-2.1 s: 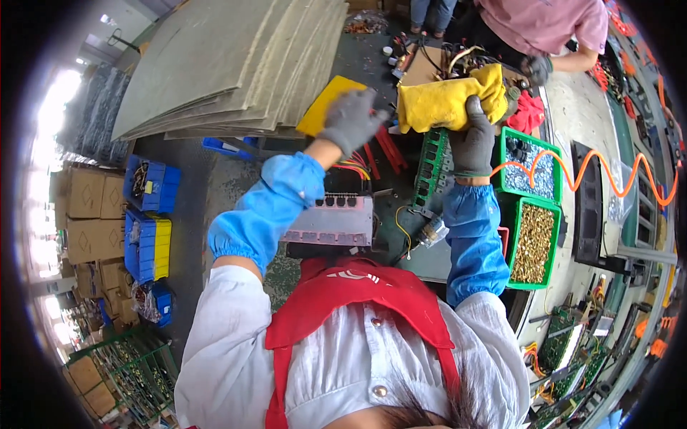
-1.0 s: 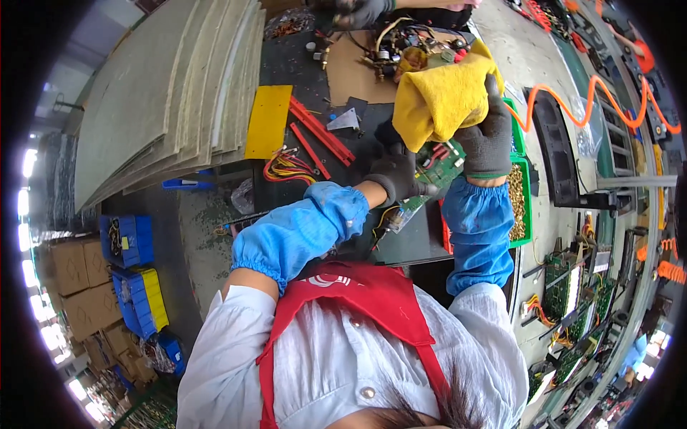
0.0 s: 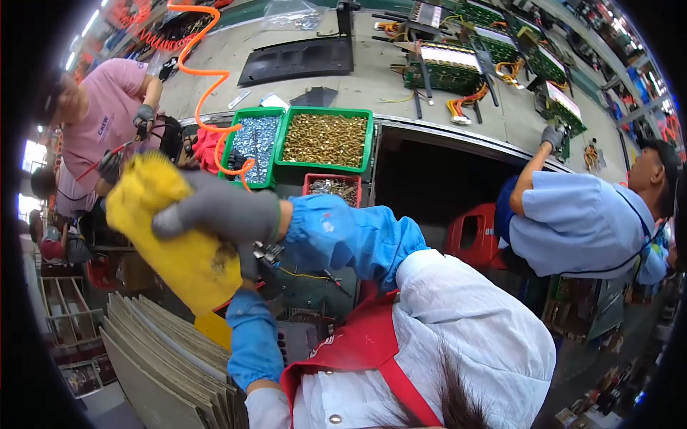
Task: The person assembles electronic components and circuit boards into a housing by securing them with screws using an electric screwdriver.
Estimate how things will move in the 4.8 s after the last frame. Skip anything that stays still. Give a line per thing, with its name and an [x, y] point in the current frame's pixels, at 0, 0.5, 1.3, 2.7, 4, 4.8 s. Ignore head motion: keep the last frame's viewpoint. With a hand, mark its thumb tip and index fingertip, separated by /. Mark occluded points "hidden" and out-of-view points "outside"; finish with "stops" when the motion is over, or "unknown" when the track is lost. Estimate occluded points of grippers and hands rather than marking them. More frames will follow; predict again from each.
yellow and navy cloth: [172, 238] [233, 222] [224, 305] [208, 298] [200, 276] [180, 262]
green circuit board: [190, 284] [153, 326] [181, 385] [182, 380] [210, 365] [207, 353]
left hand: [225, 242]/[225, 236] [143, 293]/[156, 270] [184, 374]/[178, 327] [197, 374]/[175, 335] [230, 356]/[187, 324] [245, 350]/[190, 316]
right hand: [160, 240]/[135, 216] [216, 119]/[173, 145] [225, 316]/[210, 293] [203, 300]/[189, 289] [186, 263]/[177, 261] [196, 289]/[175, 272]

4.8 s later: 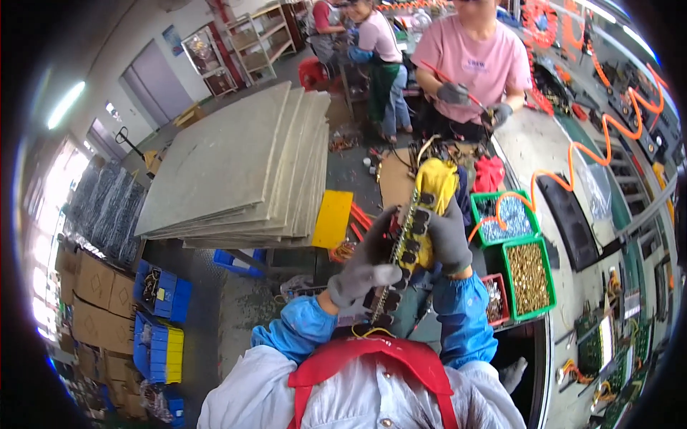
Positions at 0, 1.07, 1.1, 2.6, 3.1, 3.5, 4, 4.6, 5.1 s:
yellow and navy cloth: [437, 191] [430, 236] [431, 236] [422, 254] [424, 239] [428, 240] [431, 251] [428, 215] [443, 264]
green circuit board: [406, 245] [339, 219] [339, 219] [418, 201] [420, 190] [423, 192] [423, 200] [413, 233] [415, 241]
left hand: [395, 273]/[395, 208] [308, 196]/[349, 184] [309, 195]/[347, 182] [392, 193]/[400, 183] [389, 188]/[399, 175] [391, 192]/[403, 181] [393, 207]/[415, 191] [401, 267]/[430, 233] [403, 270]/[424, 231]
right hand: [419, 210]/[422, 184] [445, 208]/[437, 200] [445, 210]/[436, 200] [447, 203]/[431, 193] [439, 190]/[422, 179] [439, 189]/[420, 177] [441, 199]/[421, 187] [429, 214]/[409, 206] [427, 200]/[404, 204]

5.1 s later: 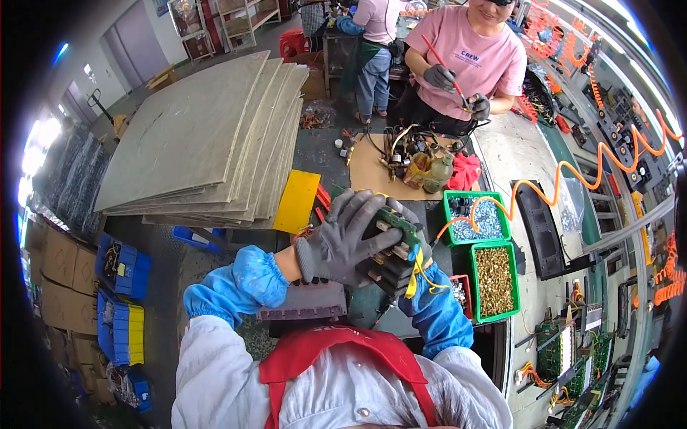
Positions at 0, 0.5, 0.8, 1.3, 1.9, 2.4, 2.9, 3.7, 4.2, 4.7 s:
yellow and navy cloth: [414, 268] [413, 204] [378, 182] [368, 194] [373, 177] [360, 181] [362, 188] [355, 208] [401, 231] [397, 225]
green circuit board: [389, 242] [317, 206] [331, 223] [330, 236] [347, 253] [334, 239] [331, 239] [329, 226] [303, 222] [320, 215]
left hand: [373, 271]/[400, 235] [275, 178]/[318, 168] [310, 204]/[335, 190] [323, 226]/[333, 204] [352, 247]/[355, 210] [337, 233]/[342, 203] [328, 222]/[336, 205] [321, 210]/[332, 198] [281, 198]/[313, 197] [299, 192]/[332, 189]
right hand: [405, 199]/[380, 201] [460, 180]/[426, 165] [346, 206]/[351, 186] [360, 200]/[371, 186] [365, 195]/[375, 176] [340, 206]/[355, 181] [350, 197]/[357, 178] [337, 225]/[350, 196] [409, 218]/[403, 207] [375, 227]/[377, 204]

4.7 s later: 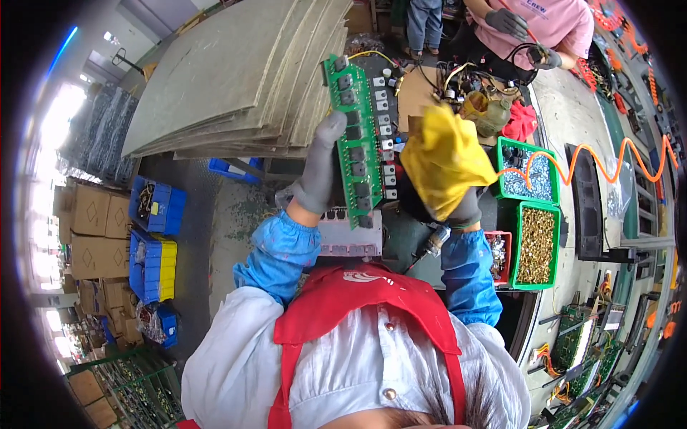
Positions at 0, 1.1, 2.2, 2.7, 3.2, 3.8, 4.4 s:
yellow and navy cloth: [445, 163] [414, 159] [423, 167] [416, 174] [421, 169] [434, 160] [435, 158]
green circuit board: [360, 139] [380, 148] [357, 138] [355, 146] [379, 147] [404, 170] [402, 171]
left hand: [336, 111]/[376, 112] [375, 138]/[380, 127] [341, 118]/[365, 118] [351, 123]/[378, 118] [368, 144]/[384, 123] [400, 173]/[401, 131] [403, 176]/[401, 138]
right hand: [421, 163]/[425, 138] [395, 148]/[400, 136] [406, 151]/[408, 148] [405, 171]/[416, 149] [421, 167]/[415, 143] [397, 171]/[401, 146] [411, 166]/[417, 141]

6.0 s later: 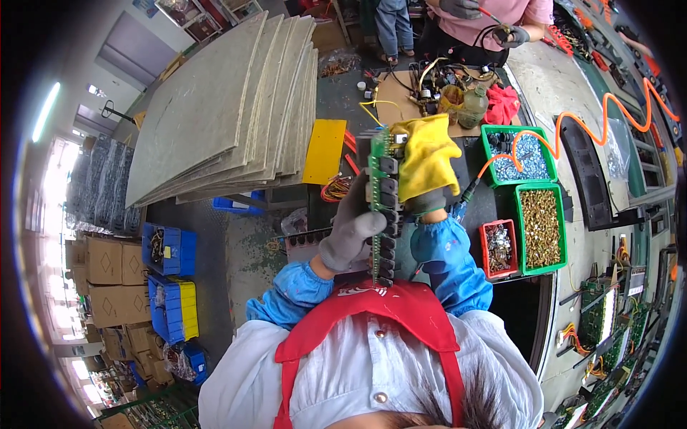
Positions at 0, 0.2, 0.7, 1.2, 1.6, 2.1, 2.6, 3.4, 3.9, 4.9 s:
yellow and navy cloth: [426, 158] [435, 149] [436, 149] [436, 159] [446, 169] [453, 177] [483, 204] [474, 240] [479, 247] [443, 174]
green circuit board: [383, 206] [381, 199] [386, 203] [381, 202] [368, 173] [335, 168] [166, 145] [180, 132] stops
left hand: [388, 216]/[398, 170] [377, 210]/[386, 168] [381, 209]/[386, 164] [370, 190]/[376, 152] [350, 173]/[362, 139] [298, 167]/[329, 145] [139, 144]/[154, 122] [190, 180]/[198, 174] [287, 249]/[282, 239] [282, 226]/[289, 227]
right hand: [420, 153]/[419, 140] [405, 142]/[406, 122] [407, 145]/[406, 126] [403, 172]/[408, 152] [412, 184]/[412, 167] [413, 198]/[417, 174] [473, 216]/[486, 193] [455, 262]/[491, 229] [481, 253]/[496, 236] [407, 196]/[411, 212]

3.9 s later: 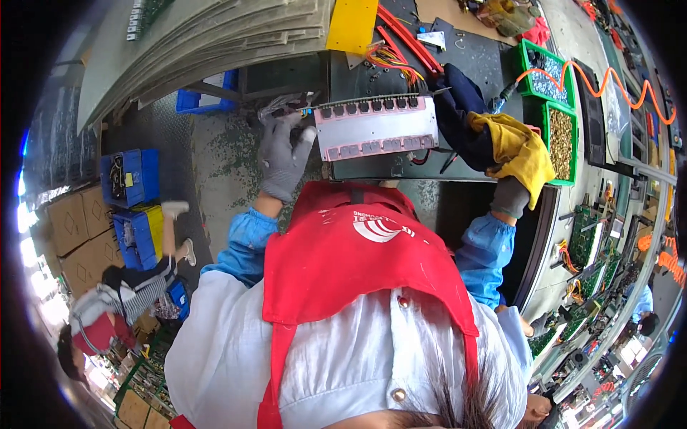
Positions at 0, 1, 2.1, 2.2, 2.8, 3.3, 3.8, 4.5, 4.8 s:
yellow and navy cloth: [502, 145] [483, 66] [491, 70] stops
metal heatsink assembly with wires: [377, 128] [371, 129] [381, 129] [383, 125] [377, 114] [372, 116] [365, 117] [384, 108] [377, 109]
power screwdriver with orange hose: [478, 127] [478, 127] [478, 127] [478, 127] [478, 127] [478, 127] [481, 124] [569, 178] [564, 183]
left hand: [310, 131]/[300, 119] [292, 106]/[297, 108] [302, 98]/[301, 103] [314, 92]/[305, 99] [302, 101]/[308, 95] [302, 131]/[301, 124] [298, 123]/[299, 118] [426, 133]/[422, 112] [429, 118]/[431, 108]
right hand: [515, 151]/[527, 137] [454, 79]/[451, 96] [469, 81]/[463, 96] [466, 82]/[454, 93] [453, 148]/[449, 141] [477, 86]/[470, 82] [462, 124]/[490, 125] [576, 185]/[559, 129] [517, 163]/[548, 127]

